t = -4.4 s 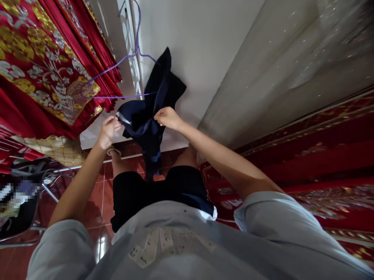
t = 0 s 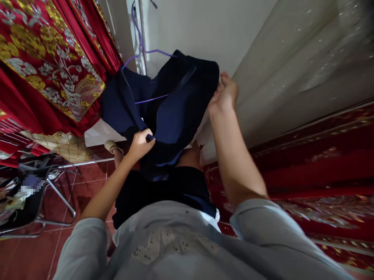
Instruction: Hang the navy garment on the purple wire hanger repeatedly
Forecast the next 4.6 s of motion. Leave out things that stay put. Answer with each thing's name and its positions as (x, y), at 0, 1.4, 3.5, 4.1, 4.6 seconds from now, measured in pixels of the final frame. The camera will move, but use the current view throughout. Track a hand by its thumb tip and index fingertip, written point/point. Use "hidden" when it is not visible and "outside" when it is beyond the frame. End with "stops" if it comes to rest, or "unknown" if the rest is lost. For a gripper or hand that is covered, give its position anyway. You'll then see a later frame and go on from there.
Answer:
navy garment: (162, 113) (149, 105) (158, 111) (152, 137) (153, 126)
left hand: (154, 137)/(150, 138) (163, 146)/(153, 137) (133, 124)/(131, 126) (149, 99)/(148, 98) unknown

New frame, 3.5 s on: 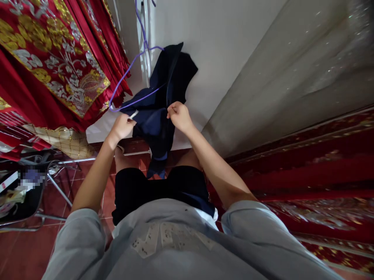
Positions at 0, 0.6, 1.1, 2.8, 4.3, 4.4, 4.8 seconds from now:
navy garment: (161, 109) (154, 135) (155, 125) (160, 108) (151, 98) (150, 99) (145, 104)
purple wire hanger: (143, 66) (143, 66) (143, 66) (146, 53) (157, 30) (149, 32) (155, 57)
left hand: (135, 122)/(133, 123) (153, 97)/(152, 95) unknown
right hand: (169, 111)/(168, 112) (147, 117)/(148, 118) (160, 90)/(162, 95) (224, 45)/(190, 78) (179, 85)/(188, 45) (178, 88)/(183, 43) (158, 118)/(166, 108)

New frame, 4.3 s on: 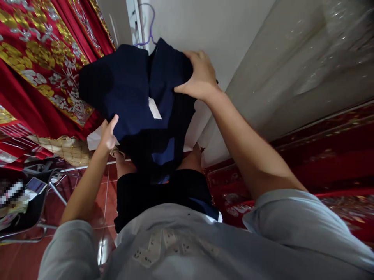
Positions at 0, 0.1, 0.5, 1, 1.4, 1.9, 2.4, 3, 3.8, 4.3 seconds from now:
navy garment: (149, 105) (148, 106) (143, 111) (152, 107) (159, 104) (155, 106) (153, 106) (150, 110) (153, 113) (155, 123)
purple wire hanger: (149, 48) (142, 50) (148, 71) stops
left hand: (116, 111)/(116, 112) (121, 116)/(117, 115) (125, 134)/(123, 132) (138, 144)/(133, 140) (167, 151)/(163, 153) (167, 153)/(165, 149) (165, 150)/(161, 149) (162, 140)/(160, 137) (122, 61)/(125, 65) (123, 118)/(122, 120)
right hand: (175, 92)/(181, 56) (174, 94)/(176, 55) (156, 123)/(164, 114) (163, 150)/(166, 151) (160, 143)/(165, 142) (160, 152)/(168, 148) (165, 140)/(164, 141) (157, 61)/(157, 68) (155, 102)/(159, 105) (161, 121)/(162, 122)

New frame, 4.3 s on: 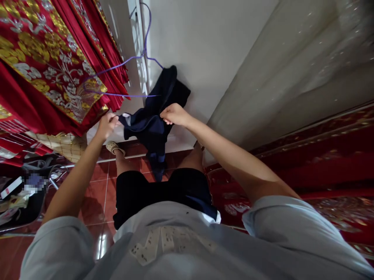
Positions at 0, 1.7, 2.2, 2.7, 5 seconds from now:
navy garment: (155, 121) (162, 110) (163, 111) (170, 98) (153, 111)
purple wire hanger: (137, 72) (152, 63) (146, 60) (152, 38) (144, 69)
left hand: (122, 115)/(121, 117) (130, 82)/(123, 80) (128, 60)/(125, 59) (137, 54)/(130, 59) (150, 136)/(147, 140)
right hand: (161, 118)/(162, 120) (211, 67)/(209, 65) unknown

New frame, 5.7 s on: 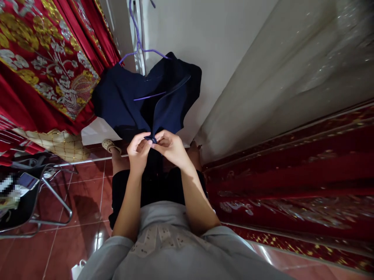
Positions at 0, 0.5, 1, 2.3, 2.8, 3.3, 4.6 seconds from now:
navy garment: (149, 101) (149, 101) (149, 101) (152, 114) (157, 102) (144, 129) (152, 123)
purple wire hanger: (142, 64) (142, 64) (142, 64) (142, 64) (142, 64) (154, 65) (139, 68)
left hand: (152, 139)/(150, 134) (157, 142)/(154, 141) (156, 141)/(157, 145) (140, 70)/(143, 71) (141, 95)/(145, 85) (120, 94)/(119, 95) (122, 126)/(113, 131)
right hand: (150, 145)/(155, 142) (156, 145)/(156, 142) (157, 145)/(158, 142) (145, 64)/(151, 68) (214, 23)/(208, 38) (171, 106)/(170, 106) (158, 74)/(163, 85)

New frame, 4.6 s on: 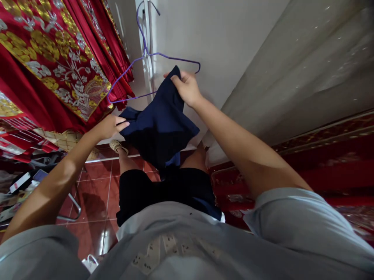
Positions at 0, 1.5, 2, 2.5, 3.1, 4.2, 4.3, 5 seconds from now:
navy garment: (159, 124) (163, 109) (169, 107) (166, 109) (159, 118) (156, 101) (155, 101) (144, 110)
purple wire hanger: (147, 72) (150, 60) (151, 56) (149, 61) (120, 76) (161, 36) (154, 35) (149, 64)
left hand: (130, 127)/(121, 132) (125, 81)/(126, 78) (116, 75)/(115, 82) (122, 76)/(122, 81) (119, 84)/(118, 81) (115, 103)/(113, 109) (119, 105)/(115, 110) (128, 130)/(125, 127)
right hand: (166, 77)/(171, 88) (212, 54)/(213, 66) unknown

